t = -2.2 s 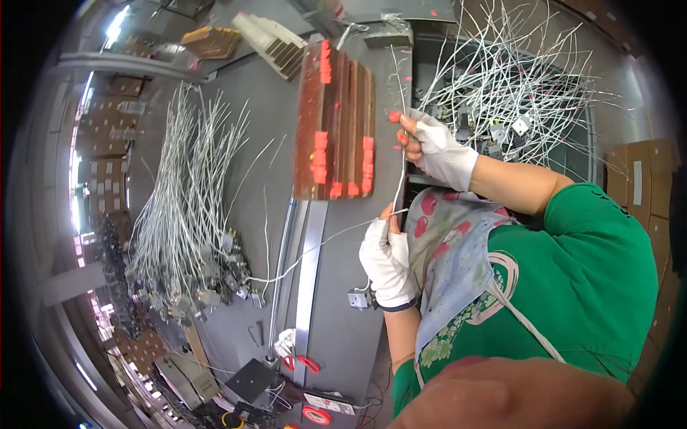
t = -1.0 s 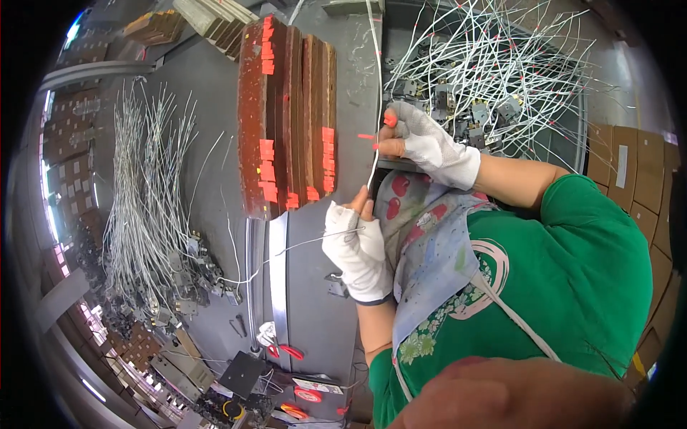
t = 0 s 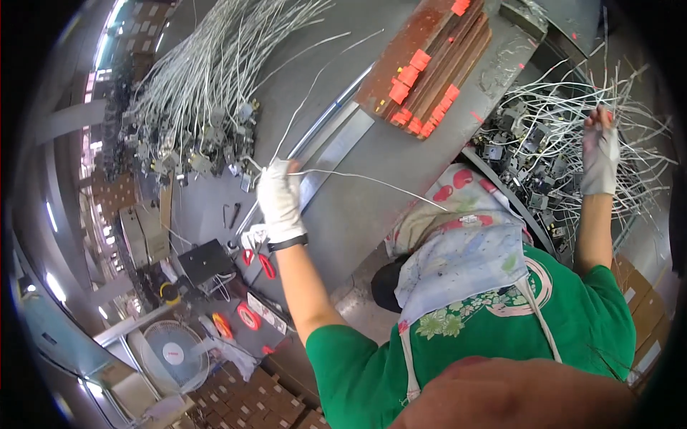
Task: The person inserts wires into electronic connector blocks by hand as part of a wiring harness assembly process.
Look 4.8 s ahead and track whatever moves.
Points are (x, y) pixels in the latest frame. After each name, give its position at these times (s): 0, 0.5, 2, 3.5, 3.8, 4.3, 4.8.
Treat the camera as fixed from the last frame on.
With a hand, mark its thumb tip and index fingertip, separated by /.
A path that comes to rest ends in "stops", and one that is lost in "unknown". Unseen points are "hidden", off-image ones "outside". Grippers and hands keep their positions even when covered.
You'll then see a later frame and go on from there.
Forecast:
metal connector block with white wire: (349, 175) (466, 163) (479, 139) (591, 117) (601, 126) hidden hidden
metal connector block with white wire: (304, 99) (304, 99) (304, 99) (304, 99) (302, 75) (223, 106) (468, 163)
left hand: (290, 166)/(288, 160) (461, 170)/(466, 135) (476, 148)/(481, 133) (454, 177)/(458, 158) (279, 146)/(274, 146) (259, 164)/(258, 166) (390, 197)/(392, 182)
right hand: (604, 112)/(604, 110) (508, 123)/(491, 104) (488, 127)/(486, 137) (611, 109)/(609, 103) (628, 123)/(625, 116) (511, 123)/(509, 110) (491, 83)/(476, 83)

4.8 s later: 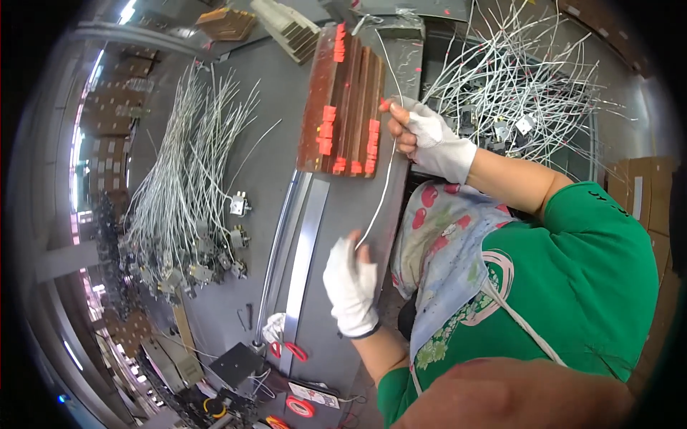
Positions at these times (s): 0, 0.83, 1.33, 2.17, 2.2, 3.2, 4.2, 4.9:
metal connector block with white wire: (388, 177) (407, 153) (409, 148) (453, 135) (460, 120) hidden hidden hidden
metal connector block with white wire: (222, 166) (222, 166) (222, 166) (222, 166) (222, 166) (214, 181) (359, 170) (410, 140)
bunch of red tape strips: (328, 115) (328, 115) (328, 115) (328, 115) (328, 115) (328, 122) (330, 132) (406, 103)
left hand: (367, 247)/(361, 232) (404, 174)/(401, 160) (404, 179)/(403, 161) (438, 189)/(437, 179) (436, 191)/(432, 176) (273, 229)/(254, 217) (360, 278)/(357, 264) (403, 166)/(402, 148)
right hand: (390, 105)/(381, 113) (421, 138)/(419, 144) (411, 140)/(406, 150) (439, 116)/(416, 67) (447, 94)/(429, 57) (327, 114)/(340, 121) (372, 144)/(338, 136) (411, 109)/(403, 116)

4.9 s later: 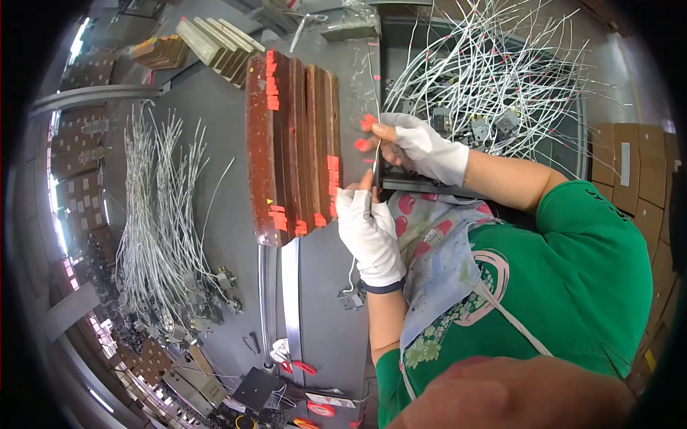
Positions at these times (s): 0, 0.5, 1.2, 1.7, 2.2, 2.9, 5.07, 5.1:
metal connector block with white wire: (377, 172) (381, 165) (368, 190) (361, 214) (389, 193) (474, 71) hidden hidden
metal connector block with white wire: hidden hidden hidden hidden hidden (197, 248) (375, 172) (376, 172)
bunch of red tape strips: (367, 122) (393, 140) (403, 137) (394, 152) (423, 119) (499, 44) (357, 126) (361, 125)
left hand: (374, 191)/(370, 173) (378, 191)/(375, 175) (369, 205)/(362, 186) (366, 227)/(354, 218) (382, 203)/(376, 187) (229, 264)/(215, 273) (378, 186)/(372, 175) (378, 185)/(372, 173)
right hand: (375, 124)/(367, 130) (387, 162)/(383, 147) (387, 182)/(398, 143) (374, 204)/(384, 155) (386, 173)/(407, 124) (481, 45)/(488, 40) (363, 127)/(355, 137) (366, 127)/(359, 137)

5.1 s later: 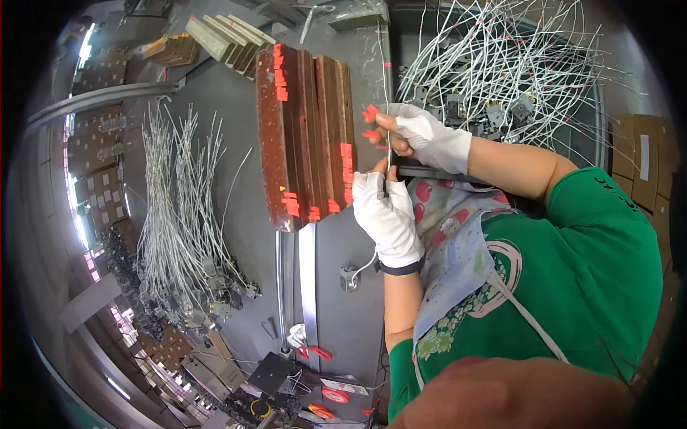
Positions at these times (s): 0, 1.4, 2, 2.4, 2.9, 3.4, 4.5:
metal connector block with white wire: (389, 159) (389, 177) (391, 203) (406, 127) (487, 50) hidden hidden
metal connector block with white wire: hidden hidden hidden hidden (216, 248) (255, 276) (384, 160)
bunch of red tape strips: (370, 113) (413, 133) (415, 138) (451, 61) (515, 27) (363, 229) (366, 120)
left hand: (390, 172)/(384, 160) (391, 193)/(381, 176) (389, 223)/(382, 215) (396, 199)/(377, 185) (248, 268)/(236, 266) (305, 319)/(310, 316) (383, 185)/(378, 177)
right hand: (377, 115)/(370, 125) (401, 169)/(403, 144) (398, 199)/(407, 151) (419, 105)/(432, 82) (501, 29)/(501, 25) (379, 247)/(368, 232) (371, 125)/(369, 129)

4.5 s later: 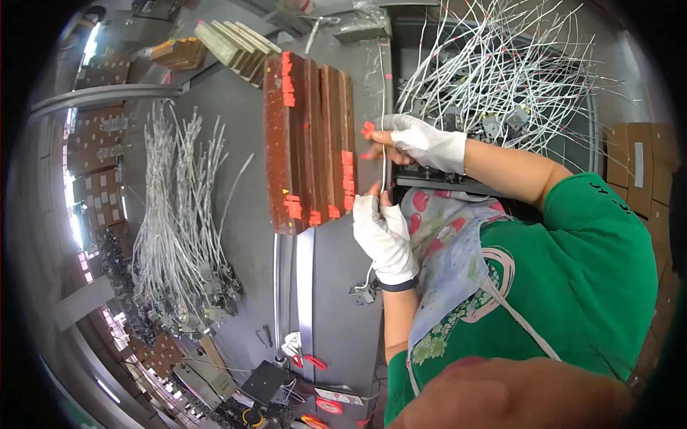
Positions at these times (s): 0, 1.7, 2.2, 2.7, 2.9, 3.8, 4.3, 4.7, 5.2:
metal connector block with white wire: (384, 169) (477, 76) (475, 69) hidden hidden hidden hidden hidden hidden
metal connector block with white wire: hidden hidden (195, 264) (316, 272) (336, 285) (386, 168) (390, 171) (387, 167) (383, 178)
bunch of red tape strips: (368, 130) (520, 38) (517, 43) (336, 272) (295, 279) (366, 120) (394, 156) (385, 144) (391, 141)
left hand: (383, 194)/(378, 185) (333, 249)/(328, 240) (232, 293)/(220, 296) (397, 328)/(378, 316) (396, 324)/(375, 319) (387, 190)/(384, 180) (389, 188)/(386, 178) (390, 198)/(385, 167) (383, 210)/(375, 182)
right hand: (373, 134)/(370, 138) (497, 43)/(497, 35) (505, 53)/(501, 41) (355, 297)/(341, 273) (310, 293)/(304, 281) (374, 117)/(370, 130) (395, 160)/(394, 166) (390, 161)/(386, 159) (394, 164)/(388, 147)

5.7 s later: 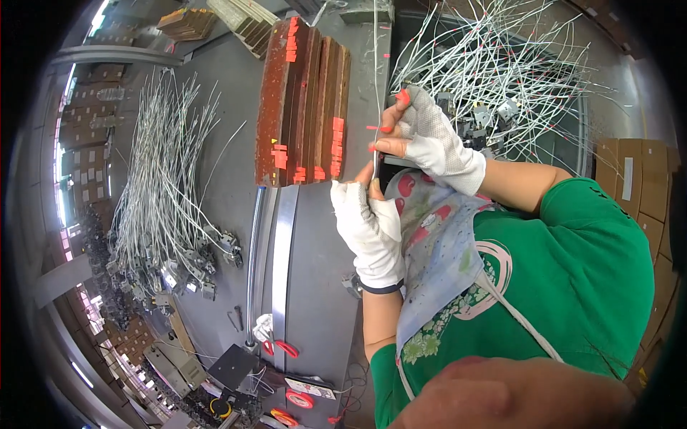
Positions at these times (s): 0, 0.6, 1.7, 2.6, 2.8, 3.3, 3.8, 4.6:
metal connector block with white wire: (376, 156) (424, 111) hidden hidden hidden hidden hidden hidden
metal connector block with white wire: hidden hidden (280, 229) (371, 154) (377, 148) (382, 150) (379, 158) (497, 59)
metal connector block with white wire: (188, 193) (188, 193) (188, 193) (188, 193) (188, 193) (188, 193) (188, 193) (186, 207)
bunch of red tape strips: (403, 98) (491, 40) (282, 248) (350, 126) (392, 121) (397, 110) (401, 114) (527, 46)
left hand: (370, 184)/(366, 164) (344, 191)/(333, 177) (375, 290)/(358, 291) (372, 178)/(367, 166) (377, 174)/(373, 160) (382, 177)/(378, 163) (362, 198)/(359, 183) (246, 243)/(231, 247)
right hand: (383, 146)/(393, 109) (446, 67)/(466, 48) (296, 267)/(286, 246) (357, 122)/(355, 137) (388, 130)/(389, 134) (384, 130)/(390, 123) (386, 146)/(396, 127) (504, 41)/(507, 39)

